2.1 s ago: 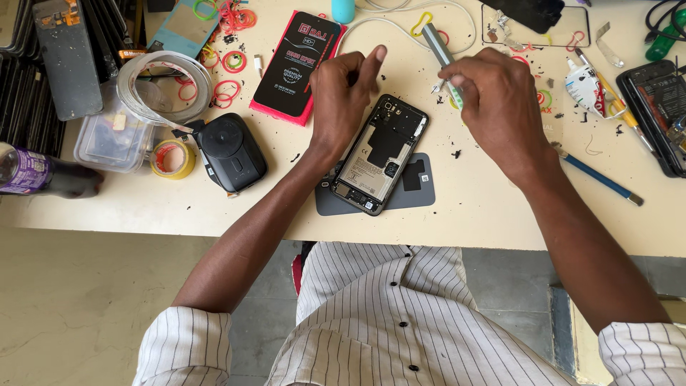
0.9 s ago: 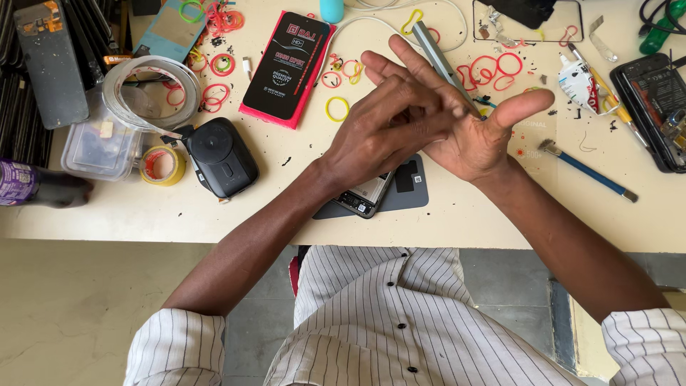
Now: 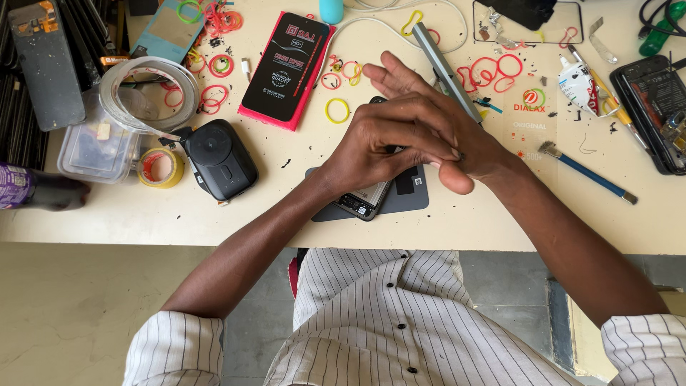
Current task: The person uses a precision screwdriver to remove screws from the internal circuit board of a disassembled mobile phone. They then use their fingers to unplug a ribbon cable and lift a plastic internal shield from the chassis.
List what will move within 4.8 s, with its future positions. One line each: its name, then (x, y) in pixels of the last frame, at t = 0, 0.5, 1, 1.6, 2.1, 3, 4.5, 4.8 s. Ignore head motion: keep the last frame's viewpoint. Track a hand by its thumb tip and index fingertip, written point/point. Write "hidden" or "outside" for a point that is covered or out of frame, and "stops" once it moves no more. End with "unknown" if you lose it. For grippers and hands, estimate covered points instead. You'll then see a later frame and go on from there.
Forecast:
opened black smartphone with exposed internals: (368, 192) (368, 192) (368, 192) (368, 192) (368, 192) (381, 144) (379, 159) (381, 162)
left hand: (439, 163)/(451, 153) (358, 44)/(345, 80) (345, 71)/(371, 42) (363, 56)/(350, 57) (374, 79)/(363, 61) (404, 131)/(411, 88) (404, 135)/(421, 87) (406, 136)/(423, 90)
right hand: (449, 171)/(387, 57) (436, 77)/(430, 67) (422, 119)/(423, 107) (423, 115)/(421, 108) (421, 144)/(415, 105) (431, 104)/(421, 87) (428, 96)/(420, 98) (431, 107)/(423, 98)

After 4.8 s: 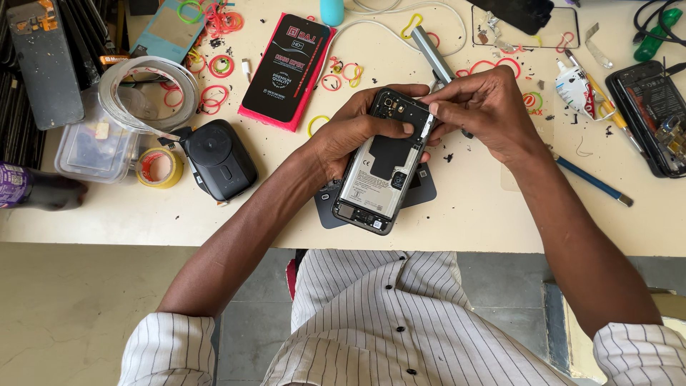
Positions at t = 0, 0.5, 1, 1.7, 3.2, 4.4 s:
left hand: (408, 136)/(425, 92) (409, 130)/(425, 91) (409, 131)/(426, 92) (412, 134)/(430, 93) (415, 131)/(435, 93) (403, 137)/(423, 105)
right hand: (433, 108)/(425, 99) (429, 95)/(425, 96) (434, 105)/(428, 97) (440, 102)/(429, 99) (436, 90)/(429, 96) (422, 124)/(426, 115)

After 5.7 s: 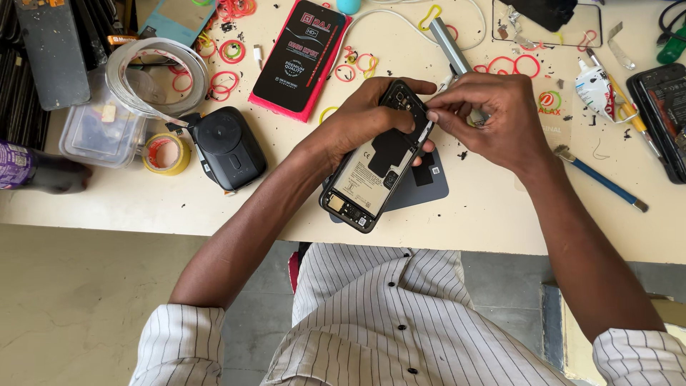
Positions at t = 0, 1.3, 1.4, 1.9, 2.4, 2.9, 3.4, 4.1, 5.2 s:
opened black smartphone with exposed internals: (378, 157) (386, 159) (385, 160) (387, 164) (386, 164) (386, 163) (389, 165) (387, 160) (390, 167)
left hand: (409, 126)/(427, 90) (417, 124)/(428, 118) (418, 124)/(430, 117) (417, 132)/(434, 110) (418, 135)/(438, 112) (418, 130)/(430, 103) (420, 137)/(439, 106) (419, 131)/(427, 95) (427, 135)/(438, 101)
right hand: (432, 117)/(431, 103) (436, 115)/(445, 108) (437, 115)/(445, 108) (442, 114)/(446, 113) (445, 116)/(450, 114) (451, 107)/(457, 107) (515, 77)/(511, 82) (433, 113)/(435, 98) (437, 110)/(447, 102)

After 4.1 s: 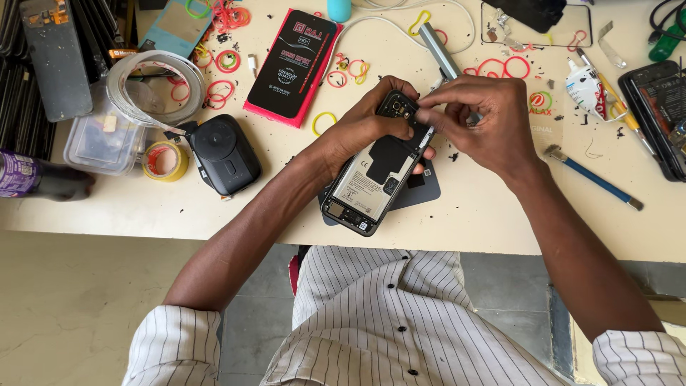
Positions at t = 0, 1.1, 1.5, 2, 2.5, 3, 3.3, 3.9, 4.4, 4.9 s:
opened black smartphone with exposed internals: (378, 163) (382, 170) (382, 170) (383, 171) (383, 172) (386, 175) (389, 170) stops
left hand: (408, 134)/(415, 98) (416, 138)/(426, 104) (414, 138)/(425, 106) (415, 140)/(425, 106) (419, 139)/(420, 110) (421, 141)/(420, 122) (419, 146)/(432, 82) (420, 146)/(433, 74) (419, 153)/(437, 77) (415, 142)/(431, 90)
right hand: (422, 116)/(423, 101) (427, 113)/(436, 105) (429, 113)/(438, 108) (435, 109)/(448, 106) (440, 112)/(447, 105) (460, 101)/(463, 100) (502, 70)/(500, 67) (437, 97)/(441, 80) (453, 78)/(457, 82) (452, 73)/(453, 53)

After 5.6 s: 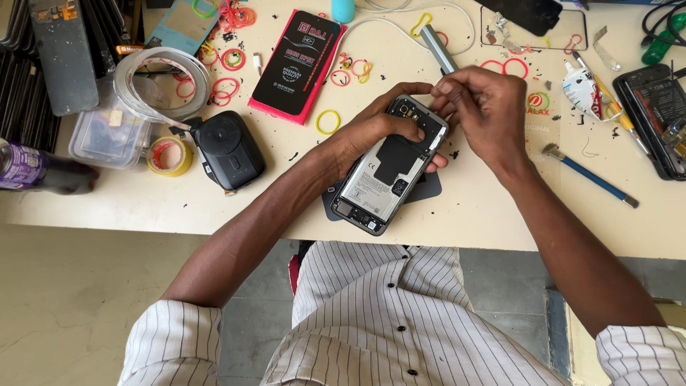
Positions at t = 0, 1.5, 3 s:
opened black smartphone with exposed internals: (390, 165) (397, 58) (371, 72)
left hand: (416, 137)/(433, 91) outside/(363, 12) (402, 104)/(404, 69)
right hand: (440, 85)/(439, 91) (477, 62)/(466, 54) (427, 109)/(411, 100)

